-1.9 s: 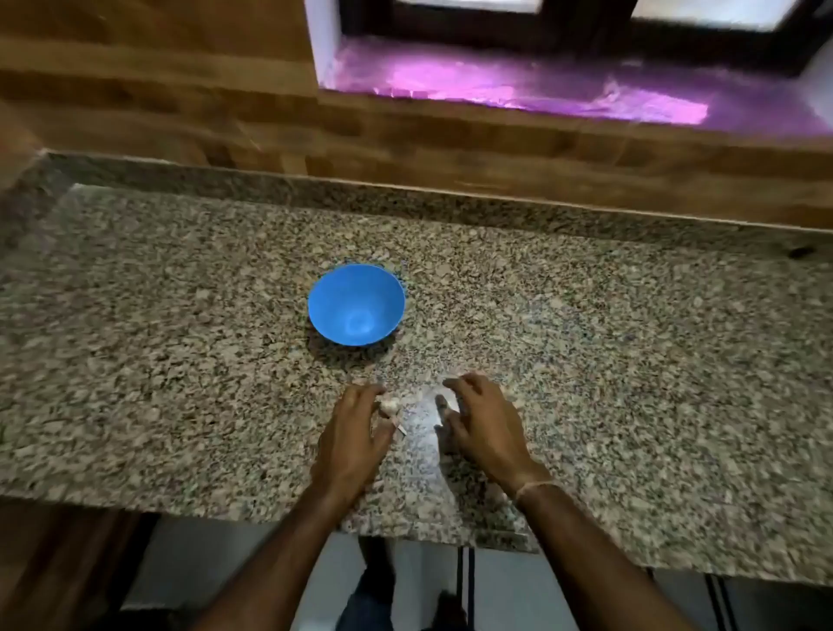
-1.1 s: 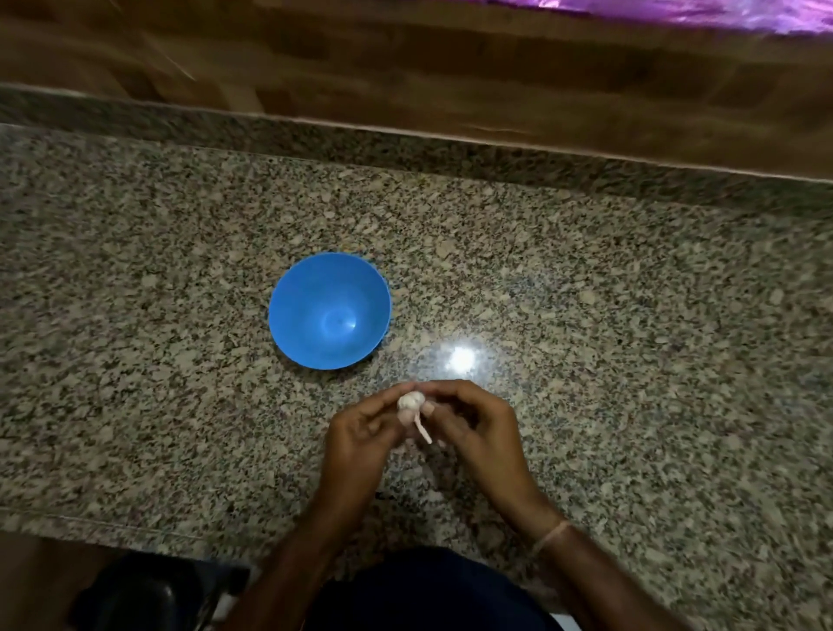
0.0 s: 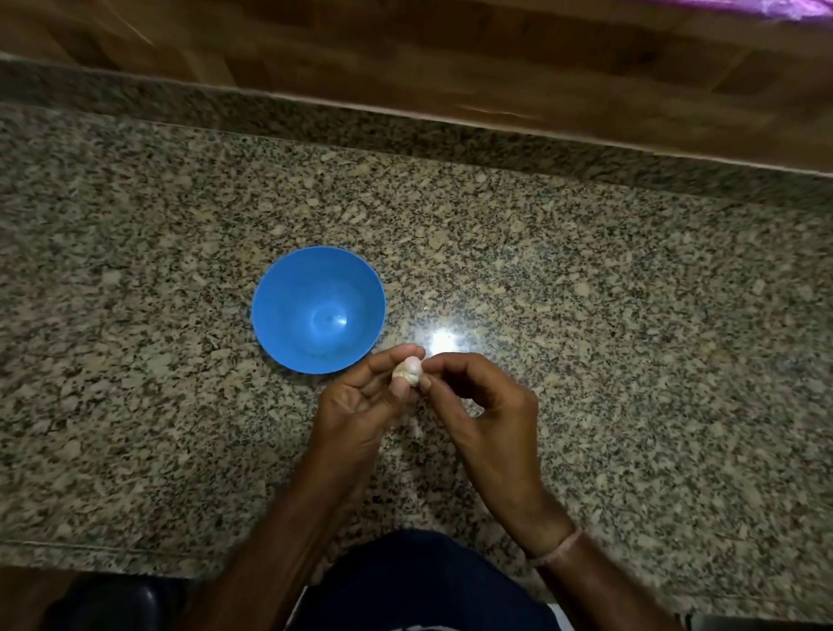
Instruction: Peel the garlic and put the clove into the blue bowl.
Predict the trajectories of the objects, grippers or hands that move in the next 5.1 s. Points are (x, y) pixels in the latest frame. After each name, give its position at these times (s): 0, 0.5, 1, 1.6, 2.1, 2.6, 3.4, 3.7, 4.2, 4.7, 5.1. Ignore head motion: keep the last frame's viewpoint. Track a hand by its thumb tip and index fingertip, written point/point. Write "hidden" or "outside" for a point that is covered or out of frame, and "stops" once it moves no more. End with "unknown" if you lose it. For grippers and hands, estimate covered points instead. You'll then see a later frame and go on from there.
garlic bulb with stem: (407, 372) (412, 376) (414, 390) (405, 437) (389, 413) (402, 414) stops
small garlic clove: hidden hidden hidden hidden hidden hidden (425, 474) (430, 463) (445, 464) (444, 465) (441, 470)
left hand: (408, 377)/(414, 352) (415, 387)/(416, 355) (419, 394)/(419, 369) (420, 446)/(413, 416) (399, 449)/(385, 399) (413, 490)/(396, 458) (422, 463)/(433, 488) (420, 457)/(429, 479) (442, 462)/(439, 483) (448, 459)/(444, 479) (444, 464)/(448, 484)
right hand: (425, 382)/(428, 365) (432, 379)/(430, 358) (432, 389)/(424, 370) (424, 427)/(421, 427) (441, 451)/(440, 458) (443, 453)/(439, 459) (432, 468)/(431, 479) (438, 456)/(445, 481) (452, 449)/(460, 474) (454, 453)/(464, 475) (452, 458)/(461, 483)

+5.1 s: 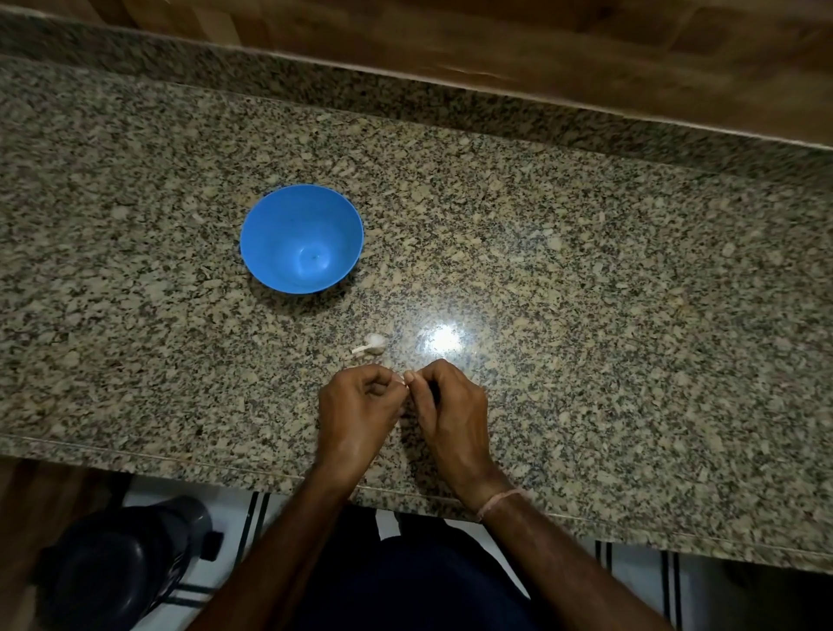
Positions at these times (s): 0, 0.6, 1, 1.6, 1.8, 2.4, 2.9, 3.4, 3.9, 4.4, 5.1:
small garlic clove: (404, 381) (404, 389) (401, 386) (398, 397) (399, 392) (381, 388) (392, 383) (388, 379) (395, 389) (390, 396) (384, 386)
left hand: (406, 376)/(409, 393) (394, 390)/(396, 387) (399, 380)/(401, 390) (397, 391)/(394, 419) (392, 388)/(392, 406) (377, 382)/(380, 393) (389, 371)/(389, 385) (384, 371)/(389, 393) (388, 370)/(390, 407) (388, 386)/(383, 413) (379, 382)/(379, 388)
right hand: (415, 372)/(422, 395) (406, 381)/(402, 399) (406, 375)/(407, 400) (408, 387)/(416, 412) (399, 383)/(399, 411) (388, 380)/(382, 399) (402, 373)/(392, 392) (411, 384)/(398, 374) (401, 385)/(397, 402) (399, 393)/(402, 403) (426, 378)/(417, 375)

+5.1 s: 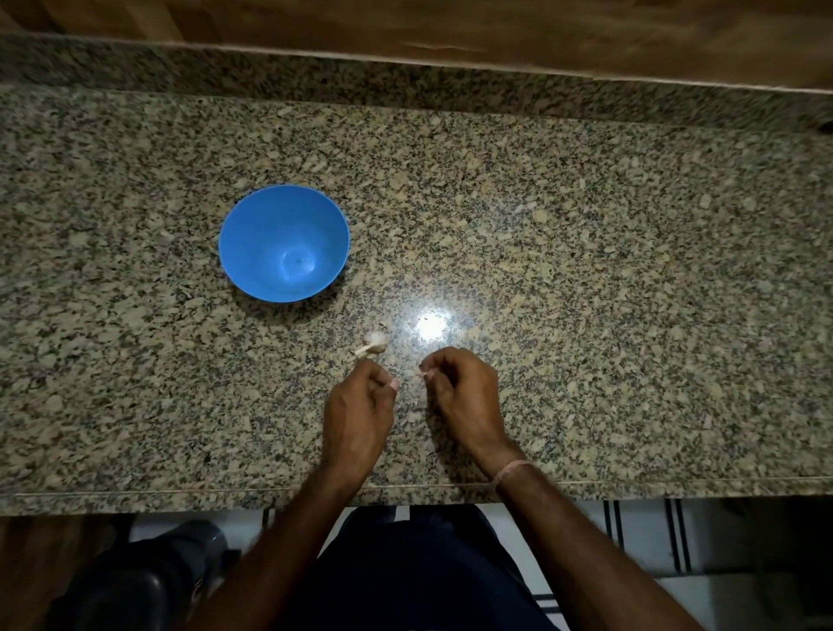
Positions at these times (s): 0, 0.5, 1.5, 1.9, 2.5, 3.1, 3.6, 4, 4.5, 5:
small garlic clove: (393, 384) (394, 383) (396, 382) (403, 385) (405, 384) (403, 386) (401, 384) (409, 382) stops
left hand: (387, 380)/(388, 386) (388, 383)/(382, 383) (388, 379)/(391, 377) (399, 382)/(399, 380) (395, 376)/(402, 383) (391, 380)/(394, 387) (387, 377)/(395, 378) (402, 383)/(405, 379) (401, 385)/(405, 385) (404, 374)/(409, 377)
right hand: (433, 369)/(424, 367) (389, 337)/(384, 328) (412, 385)/(411, 388) (411, 384)/(408, 378) (413, 386)/(406, 379) (409, 386)/(401, 377) (412, 391)/(411, 376) (411, 387)/(419, 375) (412, 381)/(416, 369) (414, 381)/(409, 365)

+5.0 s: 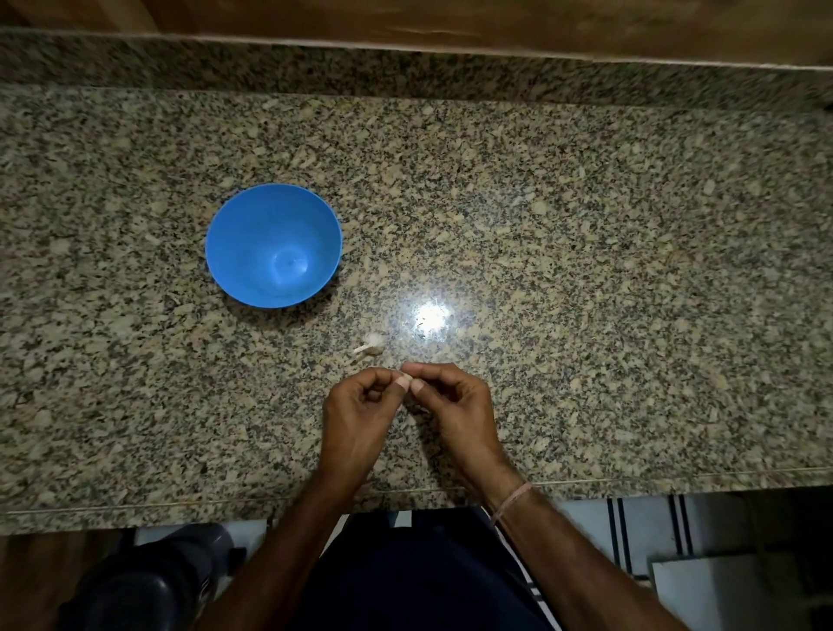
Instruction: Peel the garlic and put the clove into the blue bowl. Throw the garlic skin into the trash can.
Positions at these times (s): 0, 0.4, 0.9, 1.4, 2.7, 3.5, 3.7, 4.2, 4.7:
papery garlic skin: hidden hidden hidden hidden (448, 394) (425, 409) (419, 413) (293, 476) hidden
left hand: (402, 378)/(408, 381) (398, 379)/(406, 383) (404, 383)/(406, 392) (393, 384)/(393, 392) (412, 403)/(412, 382) (388, 411)/(389, 426) (367, 419)/(367, 431) (246, 508)/(241, 522) outside
right hand: (413, 384)/(408, 368) (412, 386)/(403, 374) (413, 381)/(401, 373) (415, 381)/(402, 373) (453, 399)/(449, 382) (432, 410)/(426, 409) (435, 403)/(424, 412) (292, 462)/(295, 493) outside

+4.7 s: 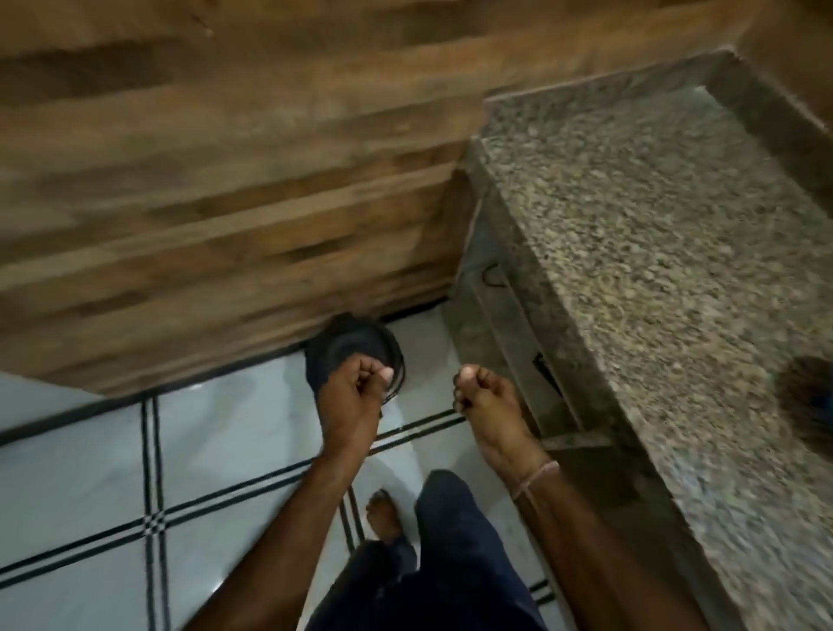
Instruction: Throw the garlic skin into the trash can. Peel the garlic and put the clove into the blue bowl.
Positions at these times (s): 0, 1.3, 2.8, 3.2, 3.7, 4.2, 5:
left hand: (385, 371)/(383, 380) (350, 369)/(349, 368) (804, 506)/(809, 477) (802, 497)/(822, 498) outside outside outside
right hand: (462, 372)/(458, 386) (368, 369)/(366, 373) outside outside (823, 531)/outside outside outside

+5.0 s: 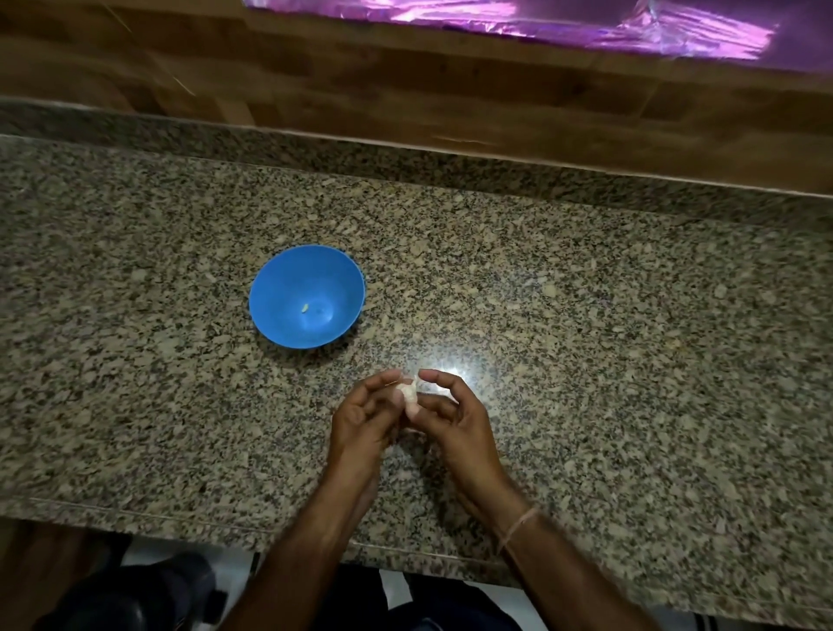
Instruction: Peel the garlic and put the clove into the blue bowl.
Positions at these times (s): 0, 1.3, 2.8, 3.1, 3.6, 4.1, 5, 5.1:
garlic bulb with stem: (407, 393) (408, 414) (341, 396) stops
left hand: (402, 392)/(402, 378) (409, 407)/(411, 397) (387, 453)/(372, 446) (392, 440)/(390, 454) (387, 442)/(383, 464) (389, 440)/(390, 460) (395, 462)/(391, 477) (393, 445)/(400, 471)
right hand: (409, 408)/(417, 378) (415, 411)/(416, 408) (420, 463)/(415, 470) (397, 456)/(394, 454) (396, 444)/(398, 472) (405, 448)/(404, 478) (406, 457)/(411, 481) (410, 447)/(413, 478)

